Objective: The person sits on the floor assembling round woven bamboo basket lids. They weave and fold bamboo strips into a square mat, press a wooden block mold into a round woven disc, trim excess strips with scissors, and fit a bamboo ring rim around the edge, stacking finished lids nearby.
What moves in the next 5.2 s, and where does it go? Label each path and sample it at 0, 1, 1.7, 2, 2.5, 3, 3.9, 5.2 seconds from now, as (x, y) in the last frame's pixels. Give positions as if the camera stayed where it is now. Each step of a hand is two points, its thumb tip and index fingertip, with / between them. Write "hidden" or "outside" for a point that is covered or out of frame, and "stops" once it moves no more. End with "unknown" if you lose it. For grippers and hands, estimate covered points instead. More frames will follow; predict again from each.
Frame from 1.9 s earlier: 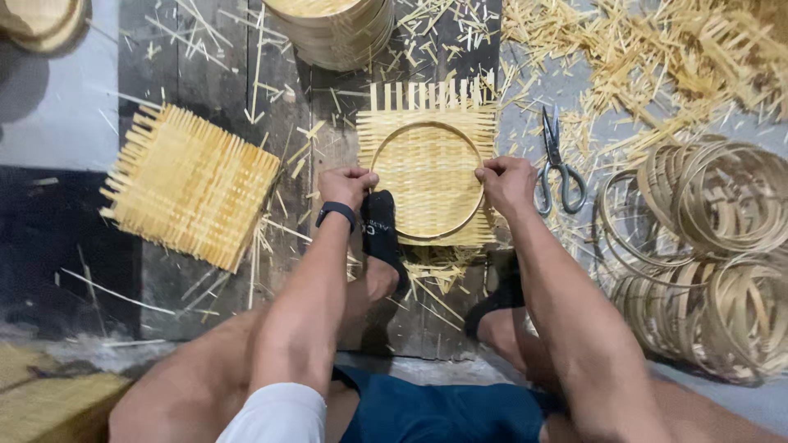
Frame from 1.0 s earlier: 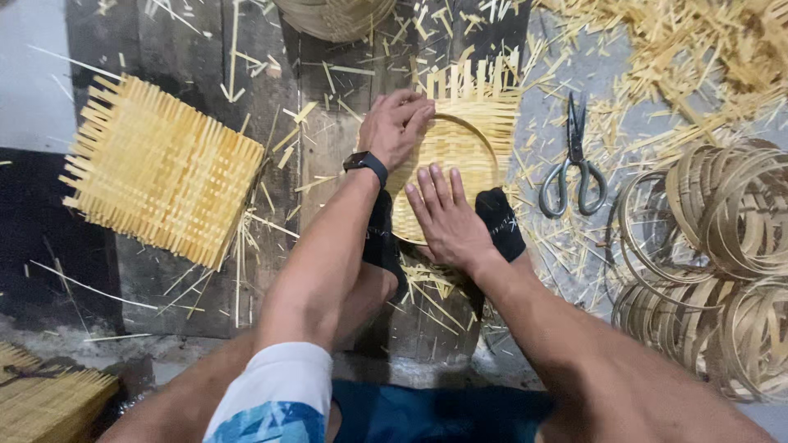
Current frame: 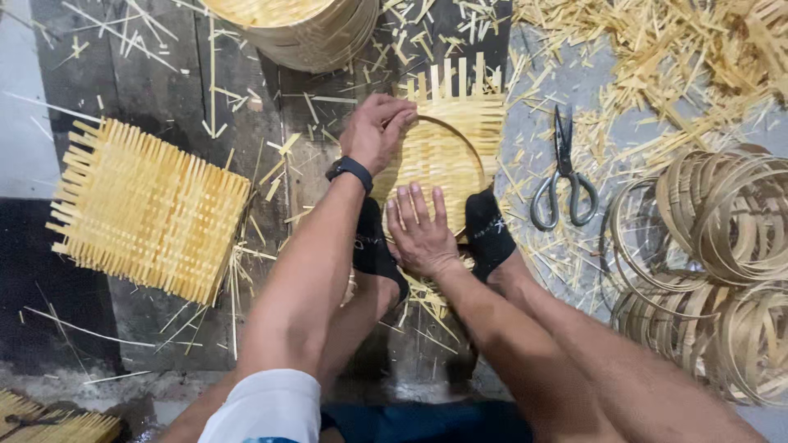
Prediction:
woven bamboo mat lid piece: (443, 158) (420, 190) (431, 181) (418, 190) (432, 219) (418, 211) (425, 219) (432, 218)
bamboo ring rim: (430, 176) (430, 189) (434, 195) (440, 221) hidden hidden hidden hidden
round wooden mold with handle: hidden hidden hidden hidden (459, 258) (448, 226) (453, 238) (469, 235)
metal scissors: (564, 171) (564, 171) (564, 171) (564, 171) (564, 171) (549, 193) (530, 227) (491, 200)
left hand: (411, 113)/(410, 107) (433, 104)/(422, 123) (424, 124)/(393, 147) (463, 171)/(423, 162) (445, 317)/(432, 286) (461, 252)/(416, 191) (451, 269)/(459, 197) (486, 261)/(473, 207)
right hand: (389, 241)/(389, 199) (470, 117)/(461, 142) (394, 251)/(404, 208) (469, 259)/(475, 220) (612, 275)/(614, 264) (558, 237)/(569, 228) (537, 267)/(538, 280) (531, 234)/(552, 222)

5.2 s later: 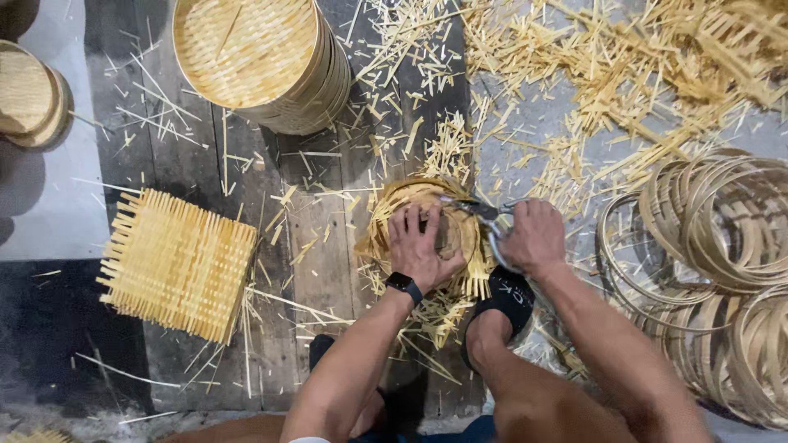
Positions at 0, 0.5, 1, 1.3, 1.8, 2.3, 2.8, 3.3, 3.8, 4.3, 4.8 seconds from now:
metal scissors: (488, 213) (492, 207) (493, 207) (490, 202) (492, 204) (476, 198) (477, 206) (506, 215) (509, 217) (499, 214) (466, 198)
left hand: (459, 255)/(437, 205) (449, 271)/(451, 216) (461, 235)/(420, 194) (458, 241)/(432, 198) (456, 263)/(449, 210) (463, 248)/(420, 196) (446, 275)/(451, 235) (447, 276)/(456, 227) (451, 251)/(440, 209) (447, 269)/(454, 230) (459, 261)/(435, 214)
right hand: (509, 231)/(527, 218) (513, 219)/(526, 212) (512, 215)/(529, 205) (513, 220)/(527, 210) (512, 211)/(528, 197) (501, 212)/(521, 201) (499, 212)/(513, 211) (509, 213)/(523, 201) (518, 207)/(523, 197) (514, 210)/(524, 201) (514, 206)/(514, 194)

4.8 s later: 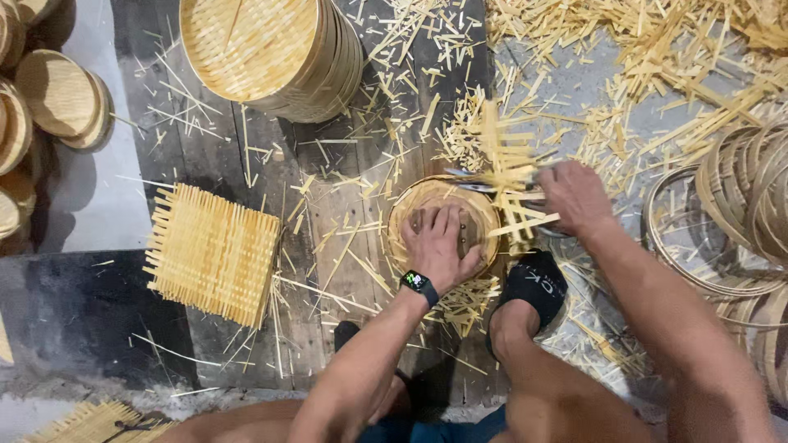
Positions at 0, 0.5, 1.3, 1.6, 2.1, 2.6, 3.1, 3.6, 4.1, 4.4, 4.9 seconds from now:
woven bamboo mat lid piece: (443, 229) (440, 231) (442, 234) (441, 232) (460, 235) (465, 234) (458, 234) (460, 214) (456, 203) (470, 200) (453, 202)
round wooden mold with handle: (453, 229) (450, 233) (451, 234) (450, 235) (456, 245) (460, 242) (458, 239) (460, 216) (463, 214) (478, 225) (464, 222)
metal scissors: (490, 182) (481, 183) (486, 183) (525, 168) (596, 141) stops
left hand: (480, 251)/(454, 201) (464, 260)/(473, 221) (469, 270)/(473, 255) (478, 267)/(469, 260) (446, 173)/(435, 177) (453, 170)/(446, 172) (411, 223)/(404, 222) (431, 252)/(435, 246) (421, 246)/(423, 231) (440, 215)/(436, 202) (422, 184)/(421, 177)
right hand: (543, 189)/(544, 176) (533, 196)/(545, 180) (528, 196)/(540, 184) (553, 178)/(580, 176) (497, 217)/(503, 211) (504, 216)/(512, 210) (510, 240)/(511, 243) (506, 243)/(501, 246) (499, 238)/(535, 197) (460, 267)/(506, 196) (451, 259)/(475, 198)

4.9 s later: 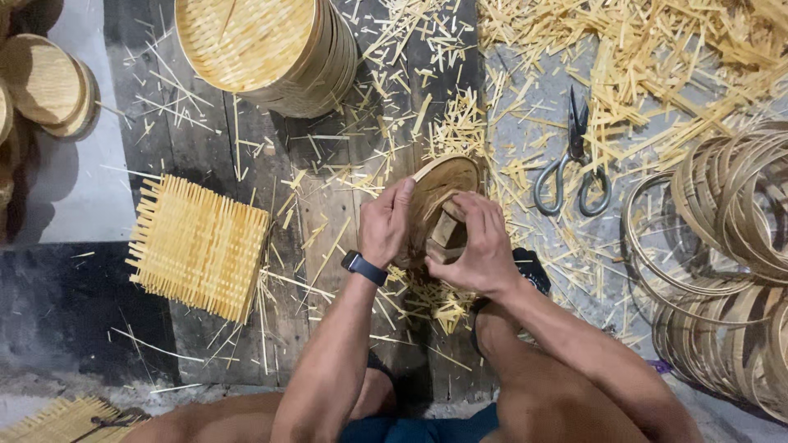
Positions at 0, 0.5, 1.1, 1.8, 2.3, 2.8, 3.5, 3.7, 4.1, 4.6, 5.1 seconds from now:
woven bamboo mat lid piece: (437, 201) (402, 198) (439, 160) outside outside outside outside outside outside outside outside
round wooden mold with handle: (448, 221) (560, 197) (551, 201) (537, 196) (497, 196) (421, 188) (423, 182) stops
tall stack of woven lids: (266, 49) (266, 49) (266, 49) (266, 49) (266, 49) (266, 49) (258, 6) (260, 3) outside (210, 13) (210, 13)
square woven bamboo mat: (199, 246) (199, 246) (199, 246) (199, 246) (199, 246) (199, 246) (199, 246) (199, 246) (199, 246) (191, 217) (158, 216)
left hand: (407, 182)/(407, 176) (353, 158)/(363, 169) (407, 220)/(419, 203) (265, 65)/(277, 45) (304, 98)/(296, 59) (361, 194)/(352, 181) (367, 57)/(373, 48) (349, 77)/(361, 47) (312, 57)/(314, 22) (264, 231)/(208, 196) (174, 232)/(176, 232)
right hand: (434, 256)/(458, 197) (547, 226)/(605, 181) (545, 224)/(594, 187) (534, 216)/(581, 179) (517, 218)/(541, 172) (482, 196)/(470, 201) (486, 247)/(483, 246) (485, 245)/(482, 244) (484, 245)/(479, 246) (473, 242)/(474, 238) (475, 237)/(476, 236)

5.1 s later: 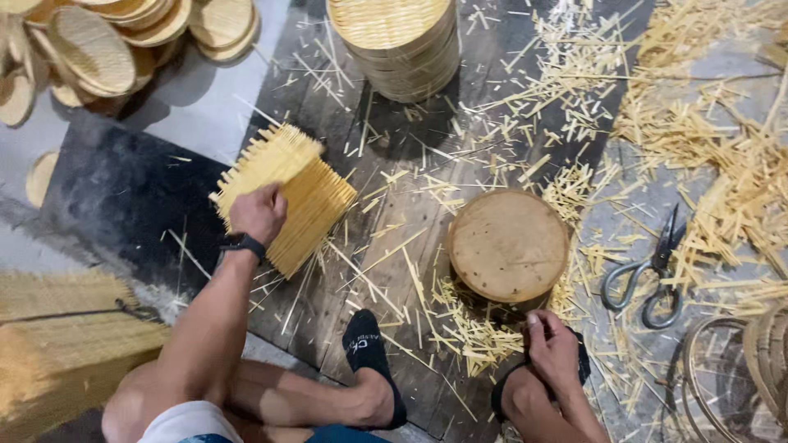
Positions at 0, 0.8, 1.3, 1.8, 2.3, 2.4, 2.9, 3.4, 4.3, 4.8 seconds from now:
square woven bamboo mat: (266, 172) (511, 254) (508, 257) (519, 261) stops
bamboo ring rim: hidden hidden hidden hidden hidden outside (626, 391) outside (523, 310) (518, 283)
left hand: (281, 193)/(281, 193) (457, 250)/(434, 224) (447, 248)/(438, 237) (423, 232)/(405, 209) (572, 269)/(572, 247) (622, 265)/(632, 271) (570, 337)/(595, 336) (526, 290)/(527, 370) (433, 228)/(456, 257) (421, 242)/(430, 267)
right hand: (531, 317)/(531, 316) (560, 283)/(570, 279) (563, 292)/(578, 283) outside outside outside (540, 418)/(563, 398) (534, 401)/(538, 387) (702, 292)/(653, 286) (672, 304)/(615, 290)

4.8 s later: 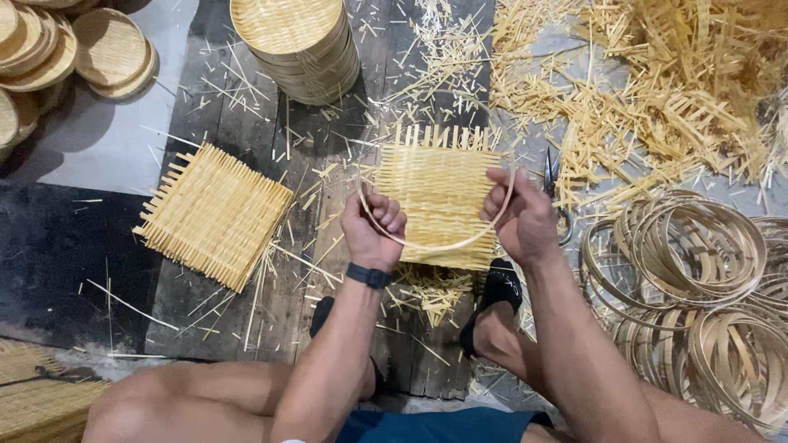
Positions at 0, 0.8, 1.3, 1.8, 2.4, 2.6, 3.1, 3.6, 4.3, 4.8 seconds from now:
square woven bamboo mat: (438, 201) (438, 201) (438, 201) (438, 201) (438, 201) (438, 201) (445, 182) (446, 177) (430, 205) (429, 203)
bamboo ring rim: (435, 191) (434, 192) (434, 208) (432, 211) (431, 212) (431, 210) (435, 206) (437, 201) (430, 209) (428, 205)
left hand: (355, 184)/(368, 199) (365, 158)/(372, 174) (384, 201)/(381, 190) (385, 204)/(379, 198) (386, 199)/(381, 194) (386, 198)/(381, 192) (428, 160)/(425, 146) (438, 150)/(438, 153) (434, 148)/(422, 164) (420, 147)/(410, 163)
right hand: (529, 169)/(497, 175) (511, 183)/(492, 184) (482, 208)/(487, 202) (481, 211)/(485, 208) (479, 208)/(485, 207) (481, 208)/(484, 209) (417, 240)/(431, 203) (409, 236)/(411, 207) (463, 160)/(462, 186) (464, 149)/(465, 173)

